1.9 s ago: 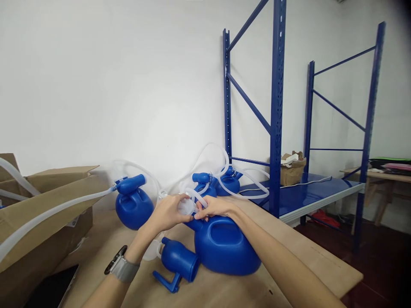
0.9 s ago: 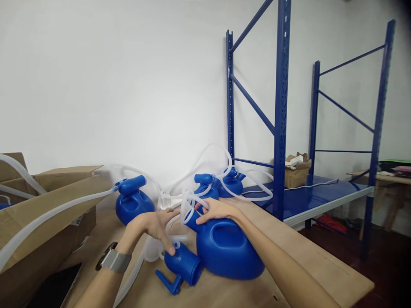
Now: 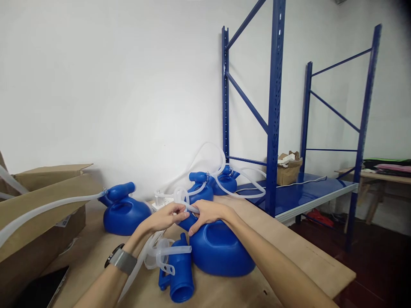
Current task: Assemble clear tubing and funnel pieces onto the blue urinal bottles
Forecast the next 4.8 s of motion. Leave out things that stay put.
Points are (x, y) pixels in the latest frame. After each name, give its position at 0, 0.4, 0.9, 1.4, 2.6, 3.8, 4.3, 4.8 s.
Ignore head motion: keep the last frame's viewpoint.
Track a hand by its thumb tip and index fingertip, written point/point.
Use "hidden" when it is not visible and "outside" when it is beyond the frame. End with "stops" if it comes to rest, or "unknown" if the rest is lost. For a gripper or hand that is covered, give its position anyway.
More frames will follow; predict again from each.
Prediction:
blue urinal bottle: (221, 248) (221, 247) (221, 247) (221, 242) (224, 245) (226, 241) (234, 227) (234, 227)
blue funnel piece with handle: (181, 270) (181, 270) (181, 270) (181, 270) (181, 270) (181, 270) (181, 270) (178, 260)
coiled clear tubing with cap: (182, 204) (181, 202) (177, 204) (176, 201) (179, 211) (174, 218) (173, 223) (173, 223)
clear lid with strap: (155, 254) (155, 254) (155, 254) (155, 254) (155, 254) (155, 254) (147, 270) (142, 268)
left hand: (192, 215)/(176, 216) (192, 214)/(177, 221) (185, 201)/(176, 214) (185, 215)/(173, 222) (194, 210)/(188, 214) (192, 208)/(191, 198) (153, 277)/(161, 248) (128, 255)/(142, 246)
right hand: (190, 236)/(199, 217) (190, 236)/(197, 218) (193, 241)/(202, 217) (191, 197)/(195, 201) (209, 228)/(199, 219) (204, 223)/(200, 216) (202, 207)/(201, 202) (179, 290)/(165, 255)

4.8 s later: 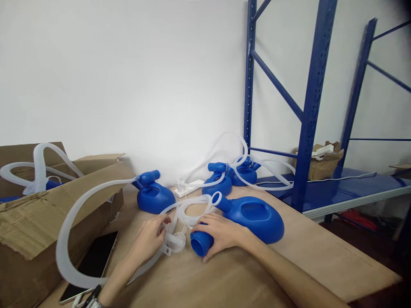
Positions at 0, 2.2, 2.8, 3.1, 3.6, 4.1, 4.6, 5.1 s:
blue funnel piece with handle: (203, 240) (210, 225) (228, 224) (224, 226) (220, 236) (223, 241) (190, 214) (204, 230)
clear lid with strap: (175, 241) (189, 234) (195, 233) (199, 232) stops
white plastic ring: hidden (206, 249) (209, 252) (192, 217) (205, 224) (209, 231) (199, 231) (189, 230)
left hand: (161, 229)/(171, 224) (184, 234)/(192, 225) (209, 272)/(217, 253) (196, 224)/(198, 209) (205, 235)/(206, 218) (209, 242)/(212, 229) (183, 197)/(177, 208) (181, 208)/(177, 219)
right hand: (205, 263)/(191, 234) (203, 229)/(201, 210) (228, 208)/(214, 209) (222, 204)/(205, 209) (211, 217)/(202, 223) (210, 219)/(201, 205) (211, 232)/(200, 202) (212, 245)/(201, 214)

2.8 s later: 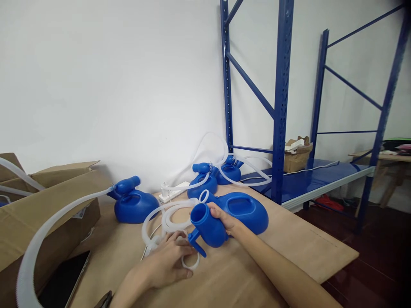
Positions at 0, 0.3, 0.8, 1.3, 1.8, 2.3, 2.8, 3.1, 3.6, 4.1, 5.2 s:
blue urinal bottle: (240, 213) (240, 213) (240, 213) (240, 213) (240, 213) (240, 213) (240, 213) (240, 213) (240, 213) (238, 218) (245, 222)
blue funnel piece with handle: (209, 226) (203, 229) (201, 240) (204, 245) (169, 221) (185, 236) (185, 235) (185, 237) (185, 241) (191, 234) (191, 234)
coiled clear tubing with cap: (178, 216) (178, 216) (178, 216) (178, 216) (178, 216) (178, 216) (178, 216) (178, 216) (180, 196) (196, 195) (205, 189)
clear lid with strap: (175, 241) (178, 240) (178, 240) (178, 240) (178, 240) (178, 240) (147, 250) (145, 237) hidden hidden hidden
white plastic ring: (190, 259) (171, 225) (184, 231) (187, 237) (177, 239) (166, 240) (167, 239) (166, 242) (170, 244) (176, 243) (176, 243)
left hand: (190, 281)/(200, 259) (176, 231)/(180, 214) (184, 242)/(188, 223) (189, 249)/(193, 233) (161, 204)/(157, 216) (160, 216)/(157, 228) (145, 265)/(157, 234) (147, 230)/(150, 225) (169, 182)/(166, 198) (194, 177)/(187, 190) (211, 184)/(206, 189)
right hand: (207, 210)/(195, 213) (200, 206)/(185, 214) (191, 221)/(184, 228) (189, 224)/(183, 210) (190, 238)/(181, 207) (192, 251)/(183, 219) (193, 231)/(186, 220) (190, 235)/(184, 223) (186, 232)/(189, 231) (232, 207)/(230, 197) (229, 187)/(225, 193)

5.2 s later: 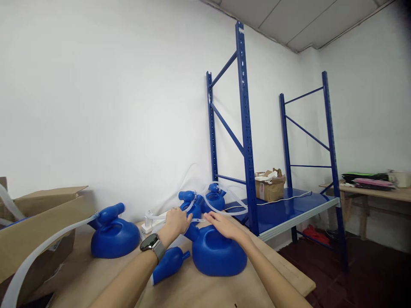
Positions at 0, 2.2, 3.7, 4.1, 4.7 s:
blue urinal bottle: (218, 252) (233, 242) (220, 239) stops
blue funnel piece with handle: (168, 264) (170, 262) hidden (137, 279) (144, 297)
coiled clear tubing with cap: (186, 217) (185, 230) (186, 231) (182, 227) (180, 230)
white plastic ring: (152, 277) (153, 271) hidden (130, 247) (140, 260)
left hand: (192, 213)/(188, 218) (154, 282)/(155, 261) unknown
right hand: (206, 216)/(203, 222) (217, 220)/(219, 218) (182, 247)/(178, 236) (169, 232)/(168, 234) (173, 215)/(173, 216)

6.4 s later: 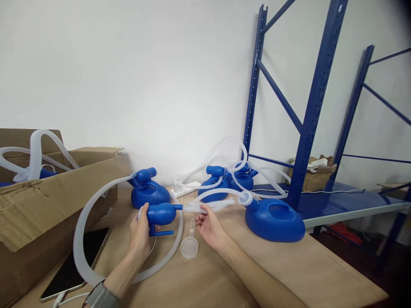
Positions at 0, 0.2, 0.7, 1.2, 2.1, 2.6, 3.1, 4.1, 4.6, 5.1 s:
blue funnel piece with handle: (161, 214) (163, 215) (166, 215) (166, 215) (171, 222) (166, 212) (168, 215) (172, 218) stops
white plastic ring: (140, 215) (142, 215) (143, 215) (143, 213) (151, 224) (143, 214) (145, 215) (149, 218) stops
left hand: (149, 203)/(150, 209) (151, 203)/(152, 210) (155, 203)/(156, 206) (160, 202)/(154, 208) (172, 219)/(163, 213) (157, 202)/(153, 208) (159, 203)/(156, 209) (164, 206)/(160, 214) stops
right hand: (199, 206)/(201, 210) (199, 204)/(192, 208) (196, 202)/(192, 204) (196, 203)/(190, 205) (193, 207)/(188, 211) (194, 205)/(189, 208) (193, 207)/(187, 213) (189, 212)/(188, 220) (190, 213)/(185, 214) (187, 214)/(186, 220)

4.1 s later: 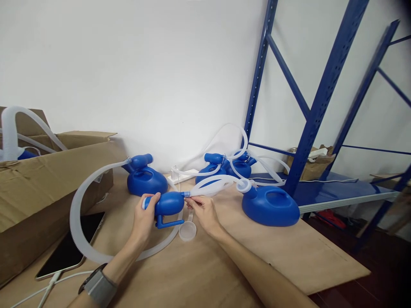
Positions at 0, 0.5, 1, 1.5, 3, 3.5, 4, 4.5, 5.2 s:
blue funnel piece with handle: (168, 204) (168, 206) (166, 205) (170, 200) (190, 195) (187, 198) (183, 198) (184, 199) (188, 192)
clear lid with strap: (187, 231) (187, 231) (187, 231) (187, 231) (171, 201) (171, 202) (166, 207) (168, 207) (172, 195)
white plastic ring: (145, 204) (145, 204) (145, 204) hidden (176, 200) (173, 202) (169, 205) (171, 200) (174, 194)
left hand: (160, 191)/(156, 200) (161, 193)/(161, 199) (159, 192)/(157, 199) (160, 188)/(161, 191) (175, 209)/(169, 214) (178, 206)/(172, 212) (174, 207)/(165, 188) (167, 194)/(173, 208) (189, 212)/(184, 219)
right hand: (185, 198)/(184, 205) (186, 199)/(182, 200) (184, 200)/(183, 206) (182, 208)/(178, 194) (202, 185)/(196, 185) (199, 189)/(194, 186) (196, 186)/(189, 187) (193, 191)/(189, 186) (202, 182)/(193, 183)

